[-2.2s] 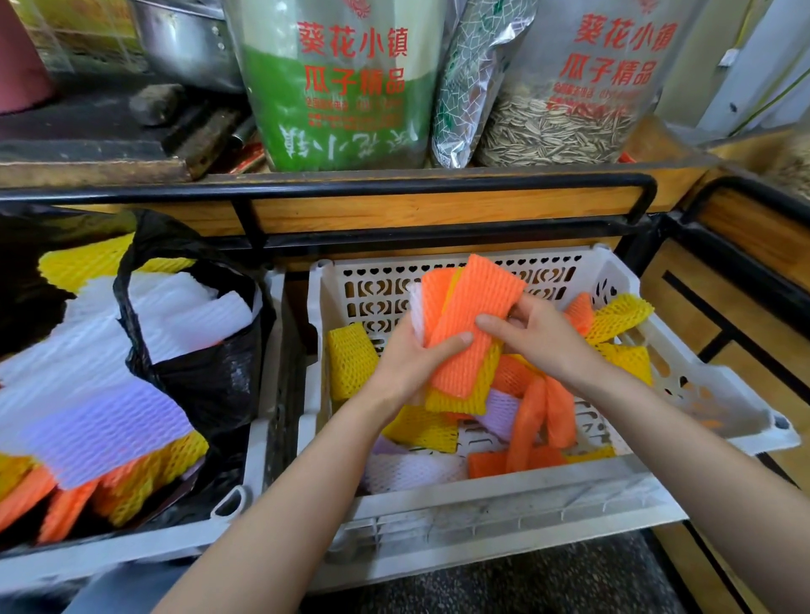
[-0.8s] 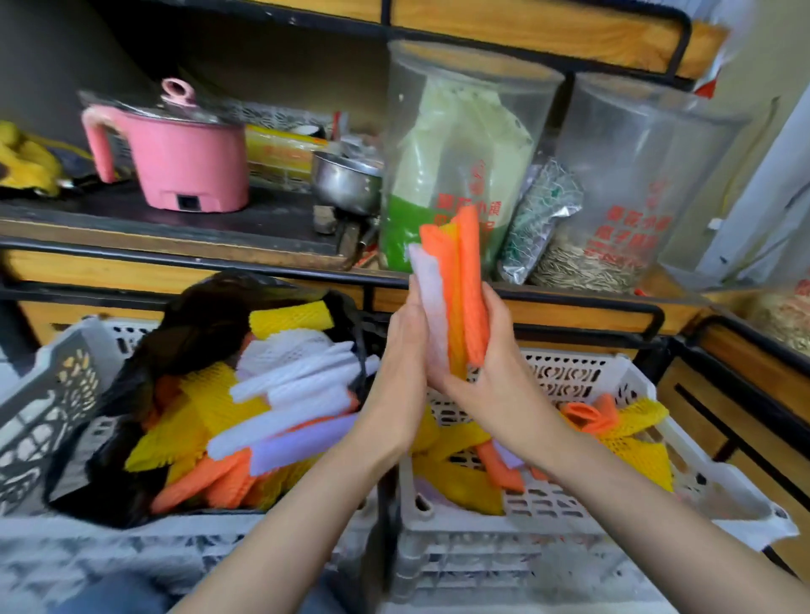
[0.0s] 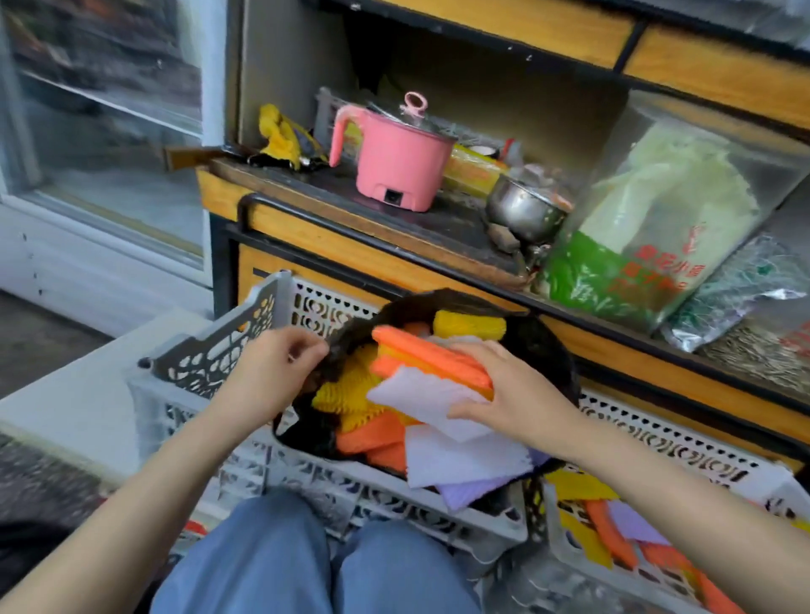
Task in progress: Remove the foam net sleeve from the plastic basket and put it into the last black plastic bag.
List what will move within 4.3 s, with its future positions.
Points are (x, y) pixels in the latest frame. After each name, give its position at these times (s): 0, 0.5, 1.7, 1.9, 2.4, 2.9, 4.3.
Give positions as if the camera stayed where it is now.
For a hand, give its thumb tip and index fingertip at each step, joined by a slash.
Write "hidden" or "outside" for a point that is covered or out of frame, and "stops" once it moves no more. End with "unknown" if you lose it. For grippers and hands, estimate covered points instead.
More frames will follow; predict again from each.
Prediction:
black plastic bag: (424, 392) (390, 373) (388, 373) (384, 365) (380, 366) (411, 395) (401, 404)
bunch of orange, yellow and white foam sleeves: (430, 377) (337, 338) hidden hidden hidden hidden hidden
left hand: (319, 333)/(323, 350) (289, 279)/(297, 270) (313, 284)/(325, 279) (302, 292)/(320, 278) (342, 253)/(363, 230) (399, 294)/(402, 285) (569, 480)/(571, 471)
right hand: (440, 407)/(439, 339) (338, 358)/(349, 317) (337, 394)/(329, 371) (356, 383)/(346, 354) (523, 311)/(520, 325) (550, 310)/(539, 311) (676, 519)/(664, 504)

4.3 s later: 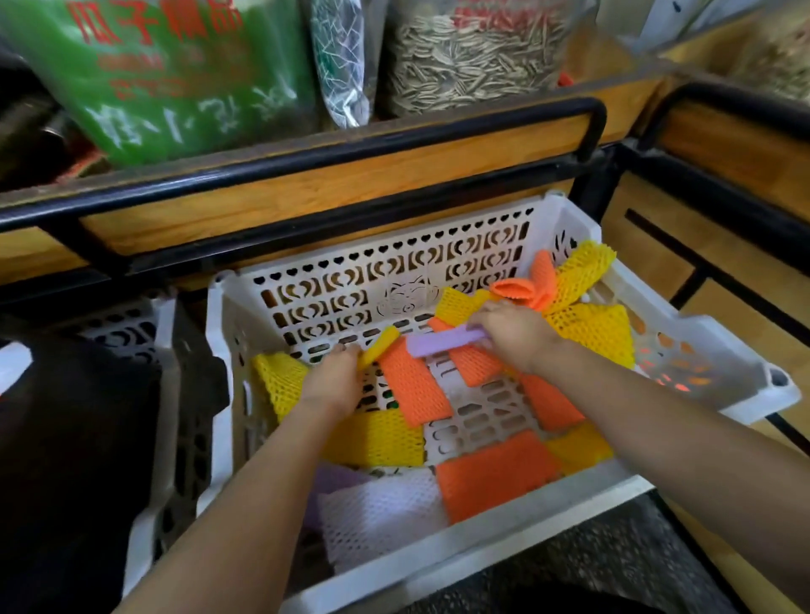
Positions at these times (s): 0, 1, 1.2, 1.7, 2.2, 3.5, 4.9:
purple and yellow foam sleeve bunch: (437, 342) (374, 336) (354, 337) (316, 318) (307, 318) (333, 315) outside
orange foam net sleeve: (496, 473) (496, 473) (496, 473) (405, 493) (402, 487) (378, 315) hidden
left hand: (357, 370)/(360, 353) (370, 337)/(362, 310) (350, 335)/(341, 303) (316, 320)/(299, 293) (306, 319)/(287, 295) (316, 318)/(302, 290) outside
right hand: (476, 331)/(464, 318) (438, 403)/(421, 384) (487, 475)/(461, 446) (398, 482)/(381, 461) (398, 489)/(380, 459) (369, 315)/(392, 264) outside

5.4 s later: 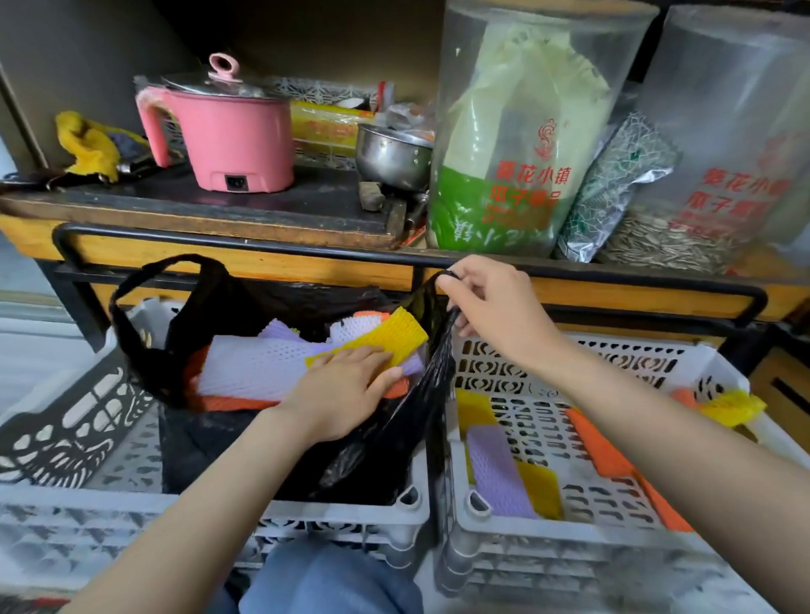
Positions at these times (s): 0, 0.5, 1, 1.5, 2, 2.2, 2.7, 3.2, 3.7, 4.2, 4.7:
black plastic bag: (291, 392) (405, 380) stops
purple foam net sleeve: (497, 471) (497, 471) (497, 471) (542, 371) (513, 335) (535, 360) (530, 361) hidden hidden hidden hidden
yellow foam net sleeve: (539, 489) (539, 489) (539, 489) (577, 384) (529, 360) (511, 357) (506, 356) (556, 360) (584, 368) (561, 397) (575, 378)
yellow foam net sleeve: (475, 410) (475, 410) (475, 410) (475, 410) (475, 410) (475, 410) (526, 414) (572, 377) (601, 396) (577, 412) (570, 390)
bunch of orange foam sleeves: (668, 411) (668, 411) (668, 411) (668, 411) (668, 411) (668, 411) (668, 411) (668, 411) (660, 410) (620, 379) (594, 403)
left hand: (398, 368)/(395, 347) (518, 341)/(530, 326) (512, 442)/(528, 427) (503, 383)/(496, 374) (527, 360)/(523, 360) (510, 364)/(498, 351) (491, 356)/(494, 358) (556, 357)/(555, 361) (590, 390)/(575, 376) (566, 398)/(555, 405) (603, 401)/(573, 383)
right hand: (442, 274)/(441, 285) (547, 424)/(539, 405) (538, 493)/(528, 462) (588, 401)/(586, 403) (534, 397)/(527, 379) (541, 390)/(535, 376) (521, 417)/(531, 409) (569, 384)/(565, 369) (651, 425)/(656, 388) (637, 384)/(637, 371) (614, 410)/(625, 408)

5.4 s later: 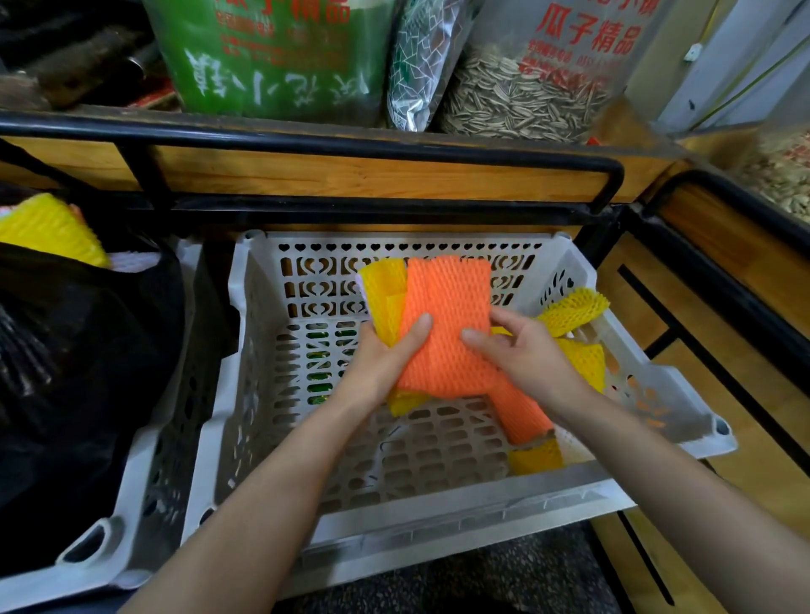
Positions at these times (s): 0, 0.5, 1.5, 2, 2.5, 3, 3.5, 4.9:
black plastic bag: (76, 367) (76, 367) (76, 367) (76, 367) (76, 367) (79, 349) outside (101, 357)
purple foam net sleeve: hidden hidden (304, 183) hidden hidden outside hidden hidden
yellow foam net sleeve: (386, 310) (367, 293) (325, 230) hidden outside outside hidden hidden
yellow foam net sleeve: (396, 323) (374, 312) (274, 283) hidden hidden hidden hidden hidden
bunch of orange foam sleeves: (447, 327) (427, 316) (400, 277) hidden outside outside outside hidden
left hand: (440, 316)/(416, 303) (432, 324)/(404, 295) (406, 289)/(347, 238) unknown
right hand: (461, 329)/(454, 309) (502, 374)/(521, 340) (417, 264)/(449, 224) unknown

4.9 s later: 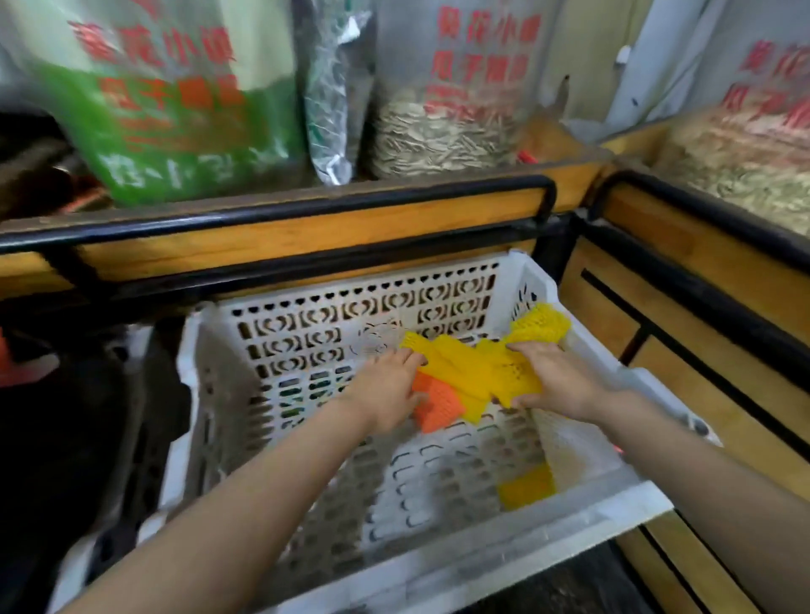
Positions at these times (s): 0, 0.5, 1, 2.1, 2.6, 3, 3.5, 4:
orange and yellow foam sleeve bunch: (437, 401) (431, 391) (461, 344) (637, 336) (627, 340) (623, 360) (636, 366) (629, 369)
white foam net sleeve: (576, 447) (576, 447) (576, 447) (573, 444) (539, 376) (589, 354) (608, 329) (600, 333)
yellow foam net sleeve: (526, 487) (526, 487) (526, 487) (526, 487) (526, 487) (526, 487) (526, 487) (564, 458)
left hand: (433, 394)/(431, 357) (430, 397)/(426, 391) (412, 318)/(421, 329) (573, 427)/(551, 403) (529, 347)/(513, 324) (607, 316)/(607, 304) (545, 435)/(537, 412) (532, 471)/(523, 467)
right hand: (504, 400)/(502, 339) (501, 362)/(498, 332) (482, 301)/(490, 285) (648, 328)/(675, 313) (633, 326)/(663, 305) (631, 327)/(633, 306) (623, 332)/(666, 301) (616, 334)/(659, 304)

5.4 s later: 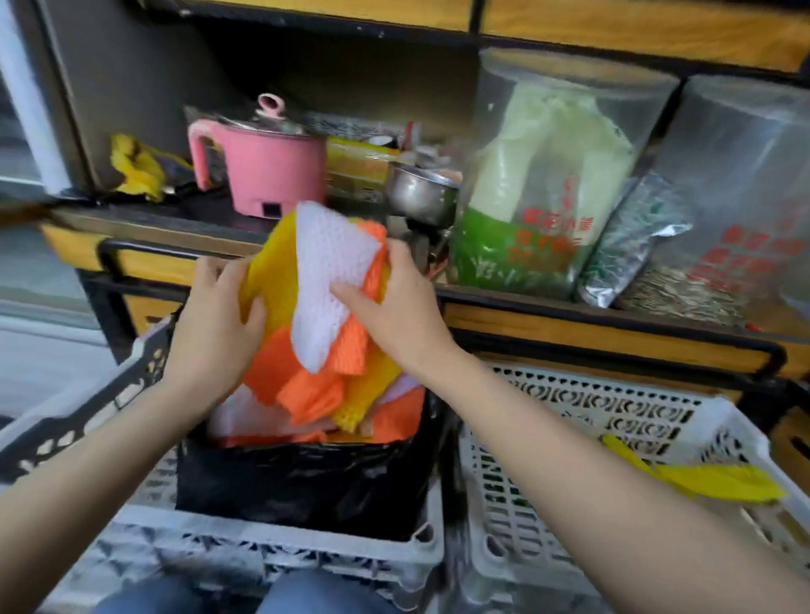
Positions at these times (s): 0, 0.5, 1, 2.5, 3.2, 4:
black plastic bag: (310, 424) (310, 424) (316, 411) (293, 399) stops
orange and yellow foam sleeve bunch: (358, 304) (304, 347) (304, 354) (364, 336) hidden hidden
white foam net sleeve: (327, 279) (369, 372) hidden (348, 333) hidden hidden
yellow foam net sleeve: (272, 279) (370, 304) (386, 342) hidden hidden hidden
bunch of yellow foam sleeves: (690, 475) (690, 475) (690, 475) (690, 475) (655, 489) (621, 415)
left hand: (251, 298)/(250, 272) (350, 354)/(382, 295) (419, 406)/(421, 347) (596, 389)/(598, 375) (643, 473)/(649, 456) (590, 393)/(589, 408)
right hand: (336, 297)/(367, 265) (388, 340)/(413, 302) (465, 287)/(453, 307) (709, 464)/(704, 432) (712, 485)/(697, 473) (645, 405)/(643, 392)

